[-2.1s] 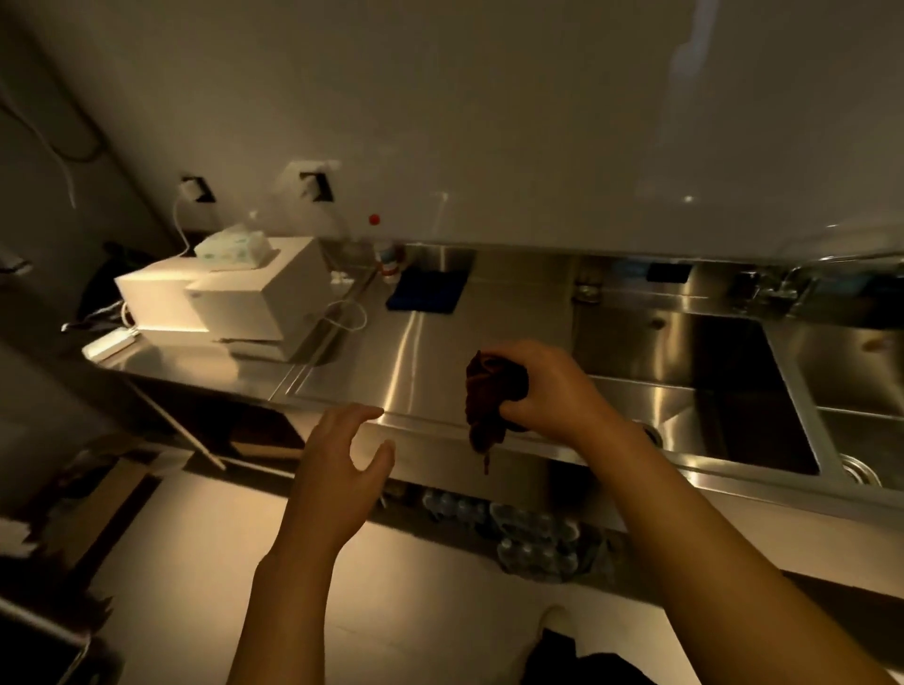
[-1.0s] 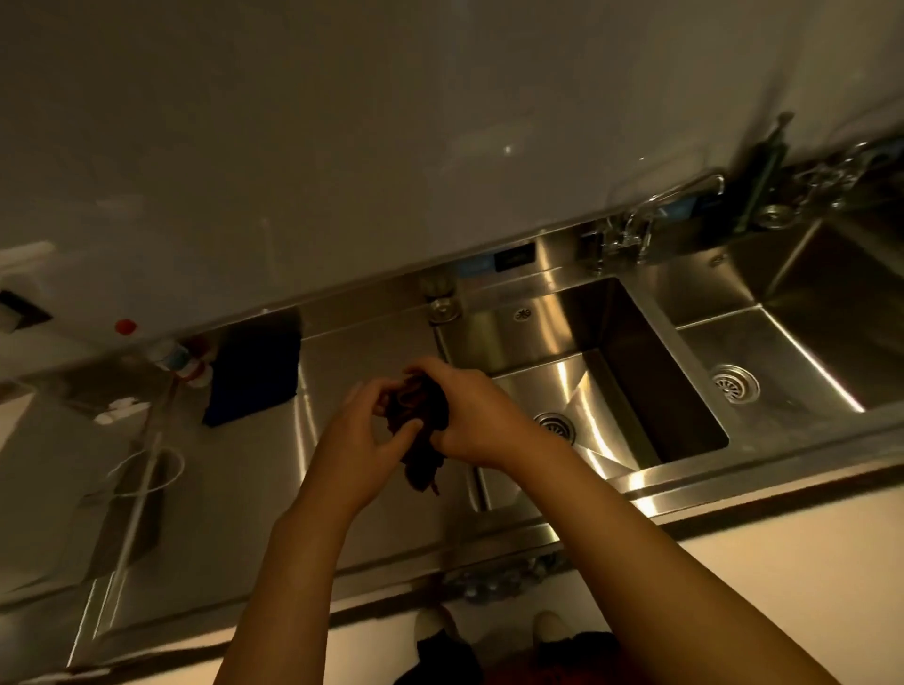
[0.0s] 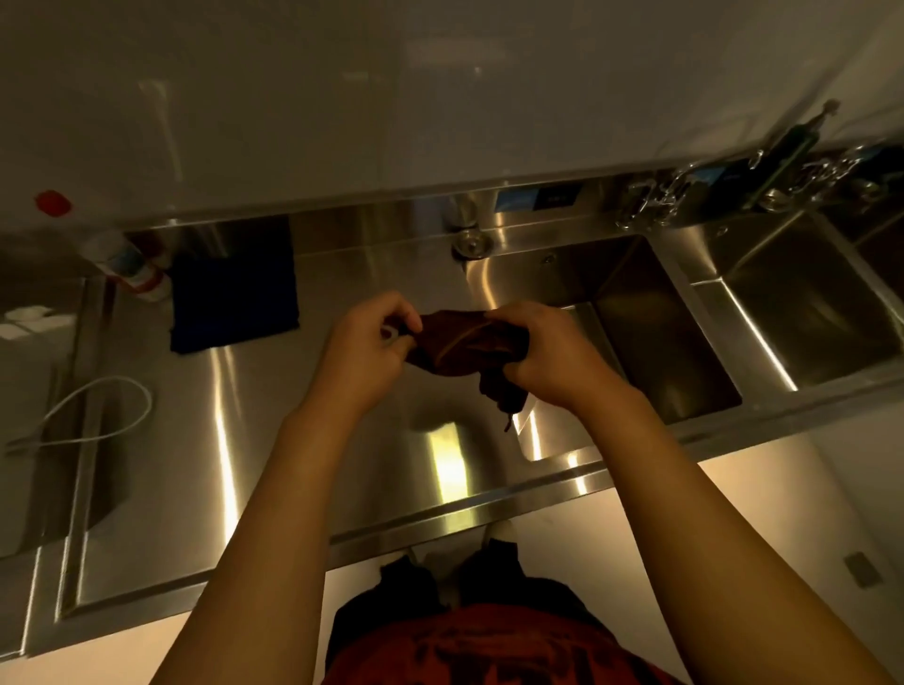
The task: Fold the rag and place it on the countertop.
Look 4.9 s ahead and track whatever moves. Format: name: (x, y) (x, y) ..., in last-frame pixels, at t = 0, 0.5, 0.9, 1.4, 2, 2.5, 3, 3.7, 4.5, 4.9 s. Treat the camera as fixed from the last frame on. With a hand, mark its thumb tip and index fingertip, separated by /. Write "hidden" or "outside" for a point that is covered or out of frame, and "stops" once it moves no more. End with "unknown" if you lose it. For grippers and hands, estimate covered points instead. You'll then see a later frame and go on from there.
dark maroon rag: (466, 349) (447, 349) (421, 360) (395, 351) (431, 378) (421, 365) (388, 373) (367, 372) (362, 386) (385, 368)
left hand: (405, 342)/(415, 333) (397, 337)/(406, 321) (370, 337)/(378, 325) (351, 298)/(352, 298) (426, 325)/(427, 290) (391, 300)/(412, 296) (377, 268)/(396, 264) (303, 286)/(327, 275) (301, 281)/(325, 273) (305, 274)/(333, 262)
right hand: (502, 362)/(481, 321) (501, 340)/(477, 296) (498, 300)/(475, 289) (490, 260)/(475, 258) (427, 301)/(412, 306) (487, 338)/(474, 336) (429, 340)/(417, 305) (418, 363)/(406, 348) (432, 368)/(420, 348) (412, 372)/(403, 365)

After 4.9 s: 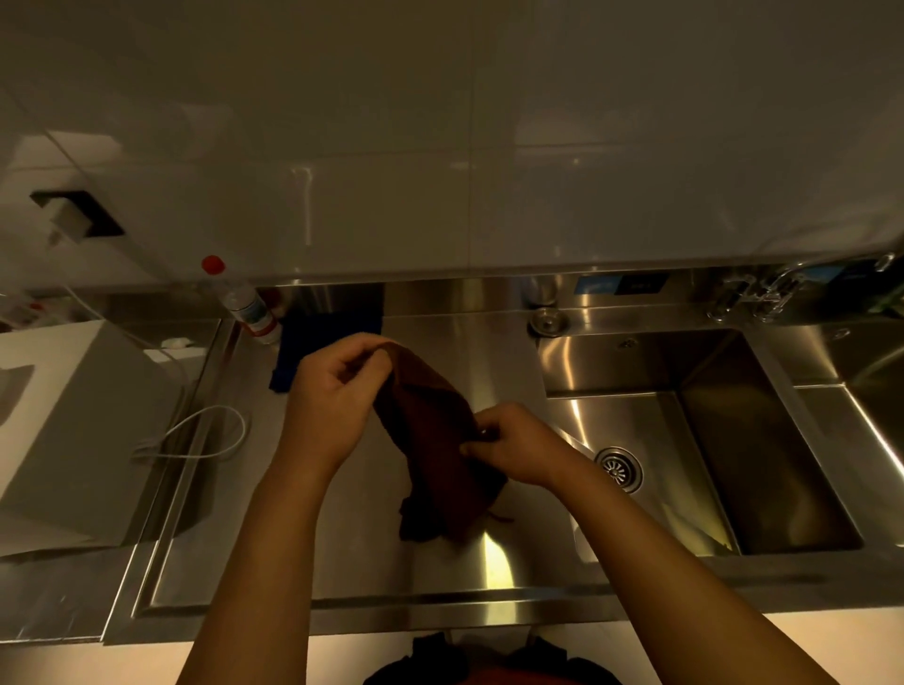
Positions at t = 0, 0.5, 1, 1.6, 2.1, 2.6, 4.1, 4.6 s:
dark maroon rag: (441, 445) (449, 448) (456, 441) (440, 418) (441, 421) (443, 422) (449, 433) (447, 437)
left hand: (383, 355)/(407, 348) (364, 398)/(380, 397) (399, 402)/(408, 398) (390, 359)/(383, 347) (398, 476)/(400, 449) (402, 495)/(410, 474) (382, 459)/(391, 460) (409, 510)/(395, 485)
right hand: (468, 449)/(460, 440) (540, 411)/(531, 405) (528, 390)/(522, 385) (510, 362)/(505, 345) (458, 469)/(460, 426) (492, 486)/(481, 468) (488, 431)/(479, 424) (481, 511)/(496, 501)

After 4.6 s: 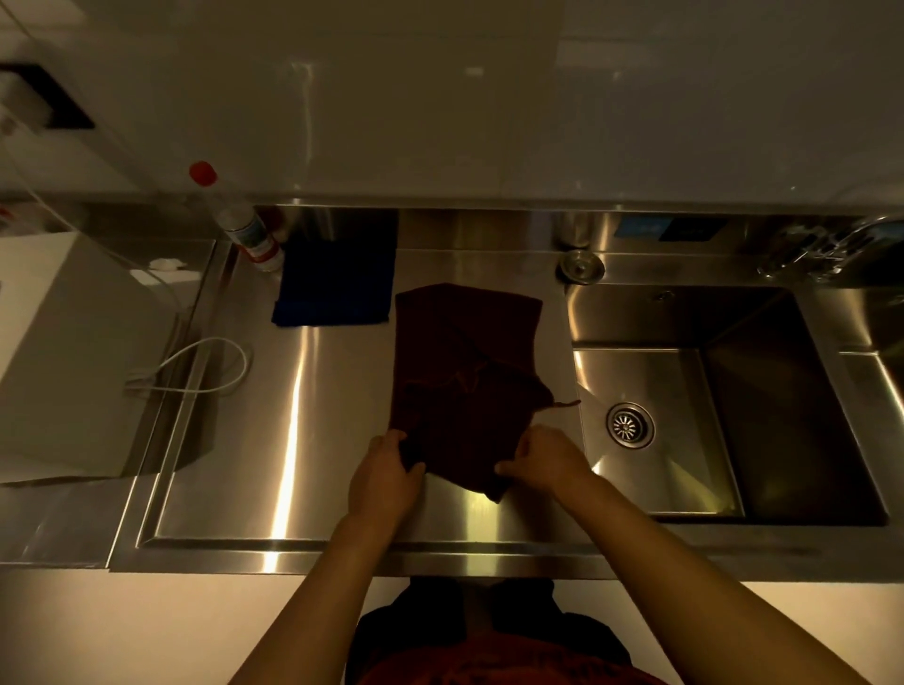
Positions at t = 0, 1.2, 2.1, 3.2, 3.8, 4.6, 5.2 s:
dark maroon rag: (466, 388) (475, 389) (477, 424) (473, 419) (474, 420) (475, 409) (475, 409)
left hand: (423, 461)/(407, 433) (393, 471)/(390, 460) (452, 436)/(447, 412) (406, 368)/(410, 369) (412, 325)/(413, 309) (427, 379)/(429, 354) (407, 366)/(402, 358)
right hand: (499, 467)/(515, 458) (569, 463)/(570, 447) (533, 420)/(535, 386) (522, 371)/(515, 371) (508, 352)/(509, 318) (518, 365)/(512, 335) (544, 362)/(541, 357)

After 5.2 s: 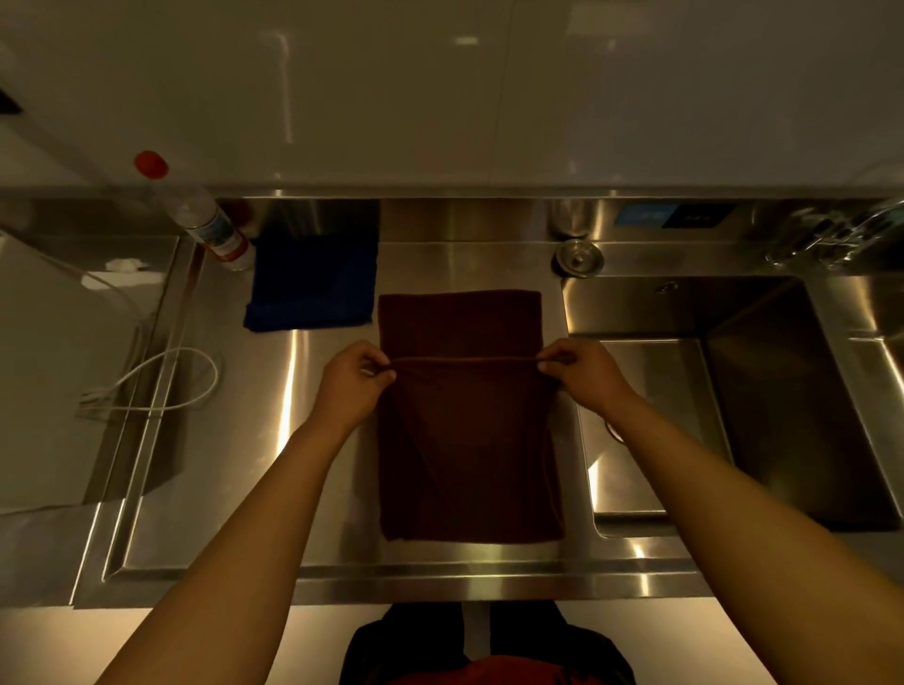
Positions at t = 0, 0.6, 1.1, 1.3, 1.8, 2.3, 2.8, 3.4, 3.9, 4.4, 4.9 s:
dark maroon rag: (468, 421) (466, 403) (464, 394) (465, 397) (464, 392) (462, 394) (467, 418) (466, 429) (466, 425) (467, 417) (467, 425)
left hand: (392, 376)/(386, 368) (383, 322)/(389, 311) (376, 309)/(382, 292) (383, 320)/(384, 297) (390, 408)/(386, 392) (385, 495)/(378, 475) (370, 519)/(362, 509) (431, 542)/(433, 526) (437, 538)/(442, 536) (436, 490)/(441, 487) (427, 543)/(432, 527)
right hand: (541, 368)/(538, 361) (532, 310)/(528, 302) (535, 286)/(530, 283) (532, 290)/(531, 288) (539, 372)/(548, 358) (541, 479)/(552, 457) (569, 505)/(576, 492) (526, 545)/(524, 521) (515, 526)/(509, 519) (518, 494)/(514, 484) (540, 542)/(535, 525)

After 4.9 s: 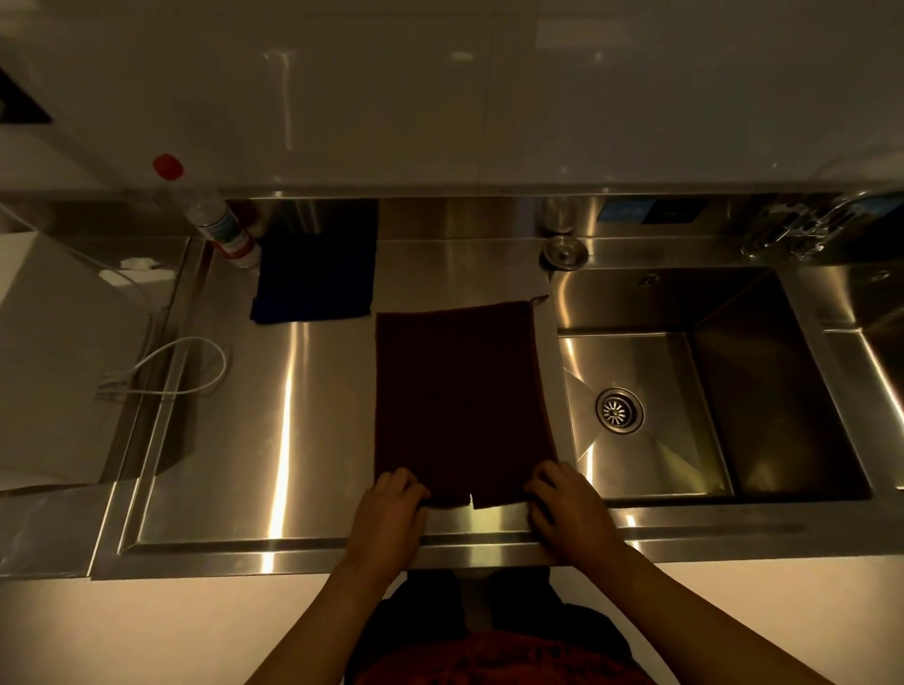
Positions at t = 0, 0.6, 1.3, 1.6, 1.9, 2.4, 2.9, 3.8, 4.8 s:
dark maroon rag: (460, 405) (462, 436) (463, 437) (462, 420) (465, 403) (464, 387) stops
left hand: (424, 516)/(429, 500) (420, 550)/(427, 543) (419, 540)/(424, 535) (419, 482)/(423, 474) (424, 418)/(429, 410) (420, 351)/(426, 348) (417, 339)/(421, 340) (399, 417)/(405, 392) (405, 480)/(415, 447)
right hand: (530, 512)/(526, 497) (535, 537)/(524, 525) (537, 524)/(526, 518) (531, 470)/(521, 466) (526, 413)/(517, 411) (521, 346)/(513, 345) (516, 333)/(510, 335) (513, 431)/(504, 404) (528, 460)/(515, 415)

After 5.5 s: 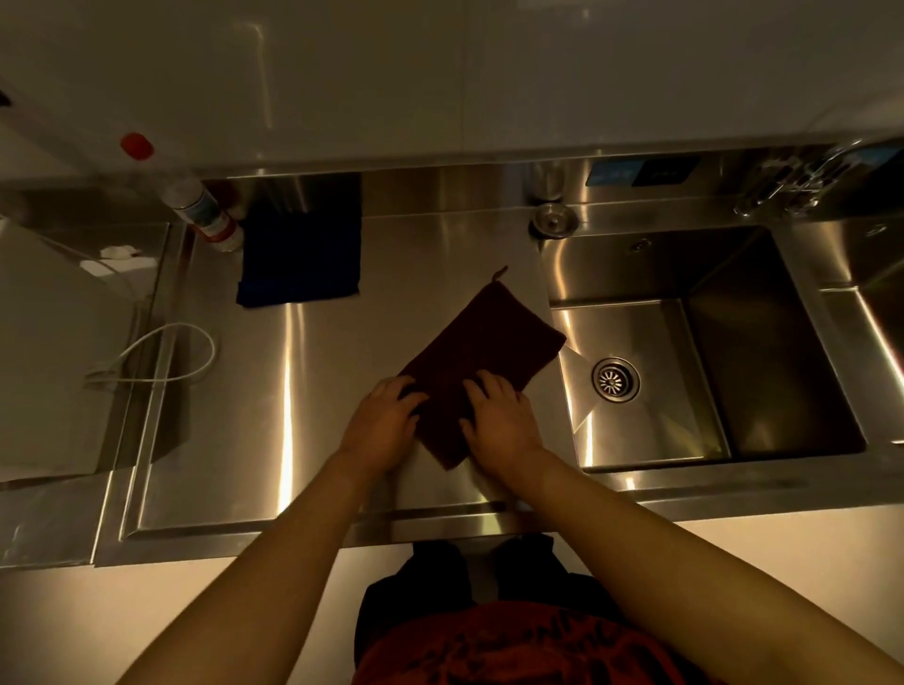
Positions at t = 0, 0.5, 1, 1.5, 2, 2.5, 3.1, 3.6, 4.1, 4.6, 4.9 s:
dark maroon rag: (477, 370) (474, 386) (500, 400) (500, 399) (501, 398) (501, 392) (501, 401) (490, 428) (484, 425) (484, 408) (482, 406)
left hand: (412, 420)/(421, 397) (423, 456)/(429, 427) (467, 493)/(480, 461) (501, 499)/(504, 472) (459, 507)/(481, 469) (465, 468)/(480, 449) (471, 478)/(481, 464) (472, 497)/(483, 493) (443, 447)/(450, 439) (431, 373)/(432, 376) (436, 379)/(423, 365)
right hand: (464, 418)/(467, 377) (479, 447)/(477, 396) (535, 484)/(526, 450) (534, 500)/(531, 482) (532, 477)/(531, 471) (521, 484)/(509, 450) (550, 516)/(534, 481) (555, 513)/(538, 494) (535, 431)/(524, 422) (519, 368)/(515, 364) (519, 374)/(516, 357)

